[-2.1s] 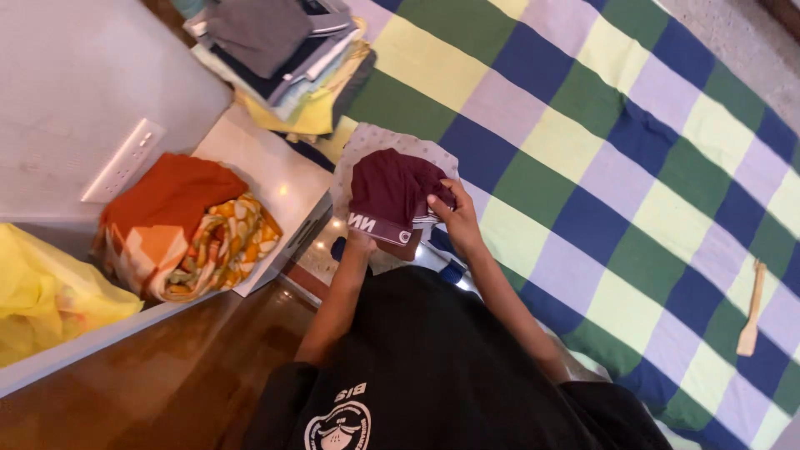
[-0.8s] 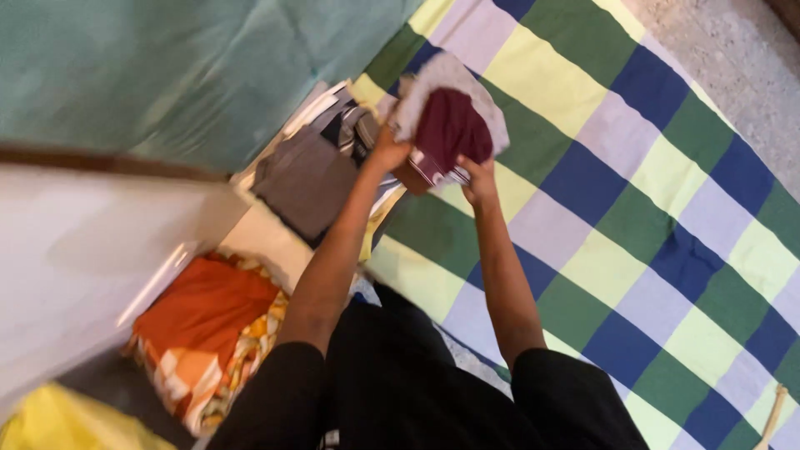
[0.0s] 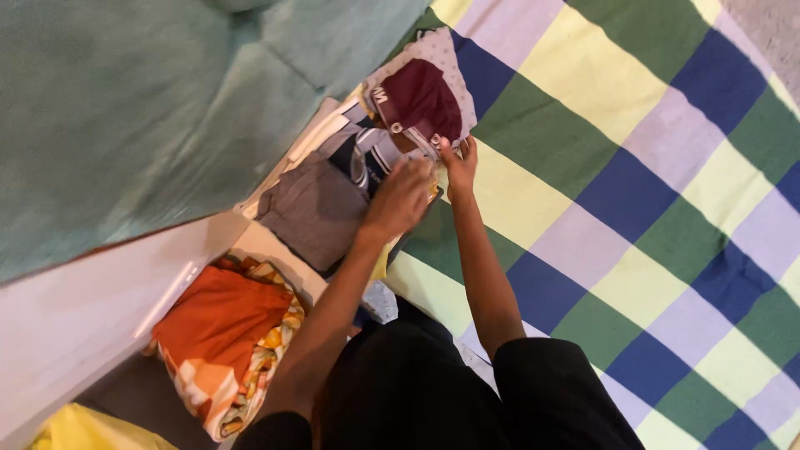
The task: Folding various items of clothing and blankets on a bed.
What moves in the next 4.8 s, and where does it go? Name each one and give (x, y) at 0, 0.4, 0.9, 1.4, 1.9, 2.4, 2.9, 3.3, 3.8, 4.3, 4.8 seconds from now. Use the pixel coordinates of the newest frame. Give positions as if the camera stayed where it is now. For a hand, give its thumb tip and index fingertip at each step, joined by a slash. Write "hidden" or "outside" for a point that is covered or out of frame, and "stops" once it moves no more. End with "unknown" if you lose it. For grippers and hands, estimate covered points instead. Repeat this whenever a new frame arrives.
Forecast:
rust-orange floral diamond blanket: (222, 337) (222, 337) (222, 337) (209, 335) (254, 333) (447, 447) outside outside outside (590, 382) (585, 387)
left hand: (427, 194)/(434, 176) (369, 332)/(374, 315) (284, 362)/(285, 359) (223, 379)/(226, 380) (286, 402)/(254, 397) outside outside outside outside (521, 350)/(518, 345) (535, 384)/(526, 372)
right hand: (444, 139)/(461, 129) (424, 256)/(430, 251) (295, 362)/(275, 340) (244, 378)/(218, 365) (326, 376)/(317, 356) outside outside outside outside (559, 429)/(594, 414) (566, 429)/(580, 409)

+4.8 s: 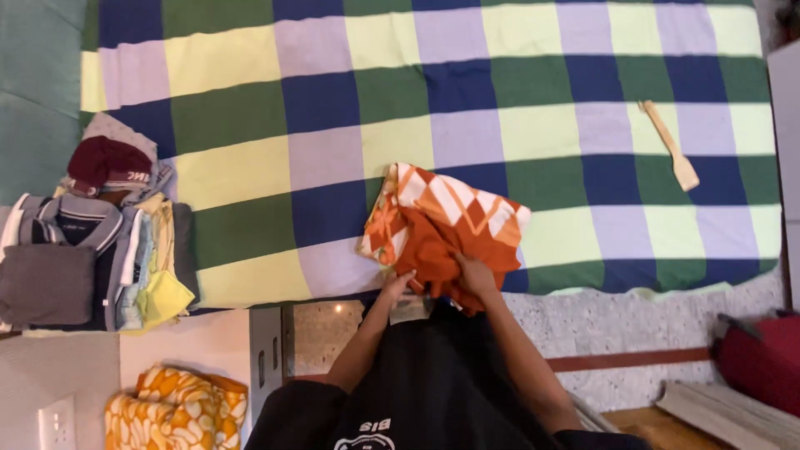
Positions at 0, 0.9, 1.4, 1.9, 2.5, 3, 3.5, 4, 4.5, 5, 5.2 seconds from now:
rust-orange floral diamond blanket: (444, 235) (458, 185) (466, 195) (425, 214) (385, 236) (418, 216) (426, 222) (407, 247) (424, 224) (435, 211) (431, 209)
left hand: (415, 269)/(411, 268) (431, 252)/(427, 251) (432, 264)/(419, 262) (347, 281)/(326, 274) (339, 290)/(343, 287) (343, 283)/(347, 284) (352, 276)/(352, 275) (335, 302)/(314, 299) (410, 237)/(388, 223) (461, 150)/(457, 146) (470, 126)/(465, 127)
right hand: (456, 278)/(453, 254) (596, 135)/(609, 119) (483, 234)/(497, 209) (425, 278)/(426, 261) (321, 353)/(297, 335) (448, 252)/(452, 240) (443, 260)/(464, 240) (448, 304)/(446, 295) (491, 227)/(489, 213) (521, 206)/(517, 212) (527, 222)/(528, 221)

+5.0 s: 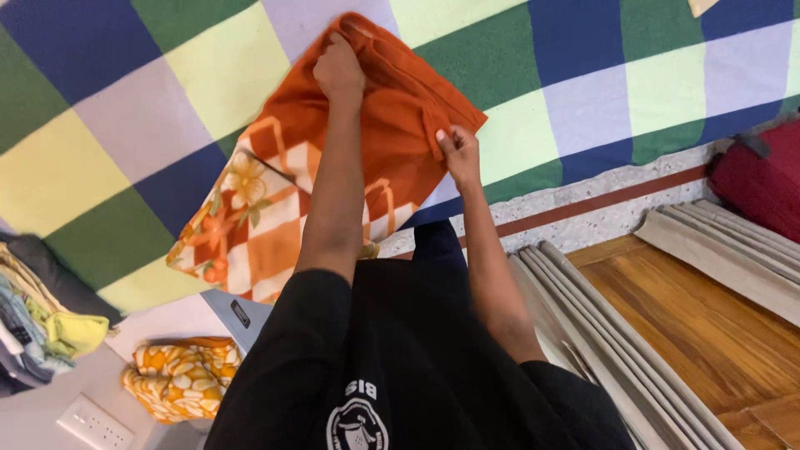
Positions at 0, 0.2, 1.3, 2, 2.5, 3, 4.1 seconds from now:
rust-orange floral diamond blanket: (331, 162) (326, 161) (323, 188) (324, 177) (284, 216) (323, 172) (358, 139)
left hand: (345, 51)/(337, 44) (343, 8)/(336, 11) (384, 182)/(371, 148) (268, 275)/(253, 271) (257, 288)/(230, 276) (372, 200)/(319, 176) (385, 191)/(351, 174)
right hand: (438, 132)/(436, 138) (455, 140)/(457, 136) (389, 169)/(385, 133) (274, 287)/(244, 262) (237, 302)/(225, 255) (333, 186)/(327, 156) (418, 167)/(400, 141)

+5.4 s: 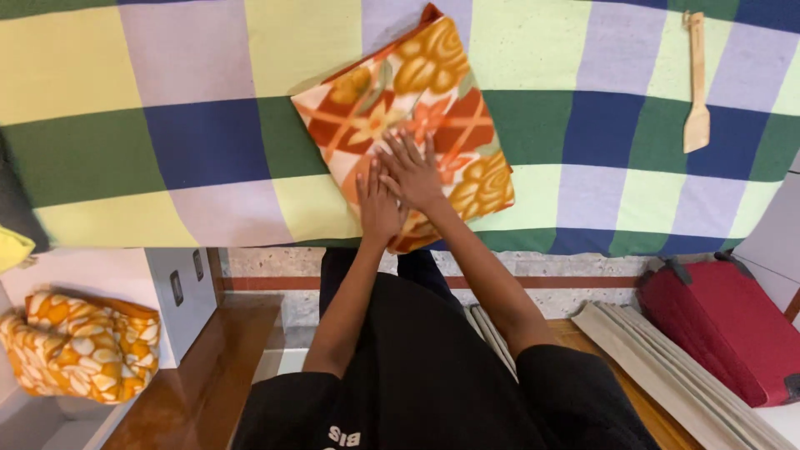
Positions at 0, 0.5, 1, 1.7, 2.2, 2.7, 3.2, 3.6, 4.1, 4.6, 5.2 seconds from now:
rust-orange floral diamond blanket: (406, 127) (404, 126) (402, 180) (253, 266) (186, 266) outside outside outside outside stops
left hand: (412, 192)/(390, 155) (378, 185)/(342, 169) (345, 218)/(342, 198) (188, 322)/(216, 299) (159, 314)/(160, 294) outside outside outside outside outside (96, 284)/(81, 273)
right hand: (381, 175)/(379, 145) (468, 150)/(508, 115) (467, 203)/(464, 184) (337, 275)/(330, 259) (247, 283)/(243, 257) (70, 217)/(67, 171) outside outside outside outside (25, 293)/outside

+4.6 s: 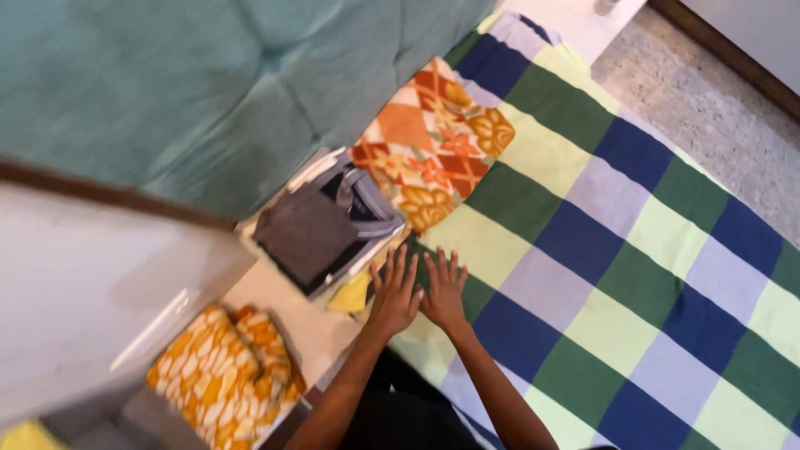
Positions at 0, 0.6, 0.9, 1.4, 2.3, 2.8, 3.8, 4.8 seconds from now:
yellow-orange pebble-pattern blanket: (225, 375) (225, 375) (225, 375) (252, 363) outside outside (624, 441) outside
left hand: (423, 293)/(414, 257) (375, 383)/(360, 362) (322, 380)/(300, 371) (318, 411)/(316, 410) (273, 444)/(286, 427) outside (533, 419)/(523, 393) outside
right hand: (421, 288)/(427, 255) (375, 373)/(368, 351) (323, 384)/(313, 367) (299, 379)/(301, 352) outside outside (570, 427)/(583, 410) outside

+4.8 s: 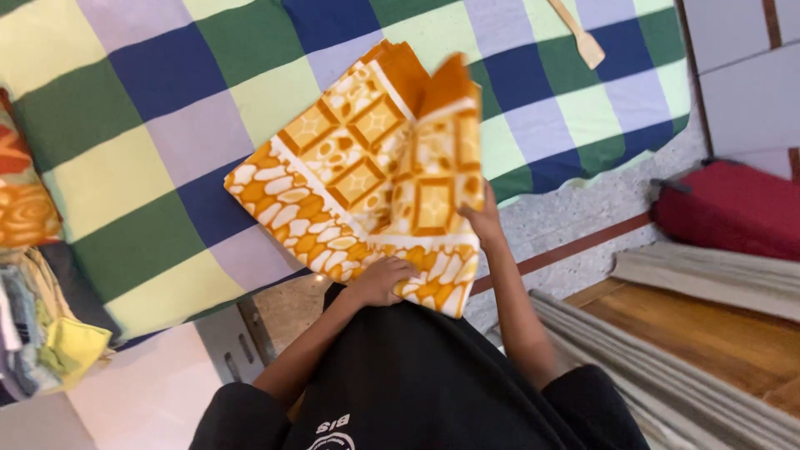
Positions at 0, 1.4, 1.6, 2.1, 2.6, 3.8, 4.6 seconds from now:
yellow-orange pebble-pattern blanket: (369, 181) (422, 130) (363, 111) (369, 127) (361, 144) (371, 106) (371, 106)
left hand: (397, 295)/(419, 277) (253, 23)/outside (269, 143)/(285, 133) (316, 239)/(310, 225) (295, 249)/(294, 235) (332, 180)/(311, 155) (293, 149)/(270, 149)
right hand: (459, 208)/(476, 175) (518, 232)/(524, 176) (390, 233)/(382, 223) (384, 248)/(393, 242) (444, 202)/(438, 192) (368, 161)/(389, 133) (282, 161)/(268, 152)

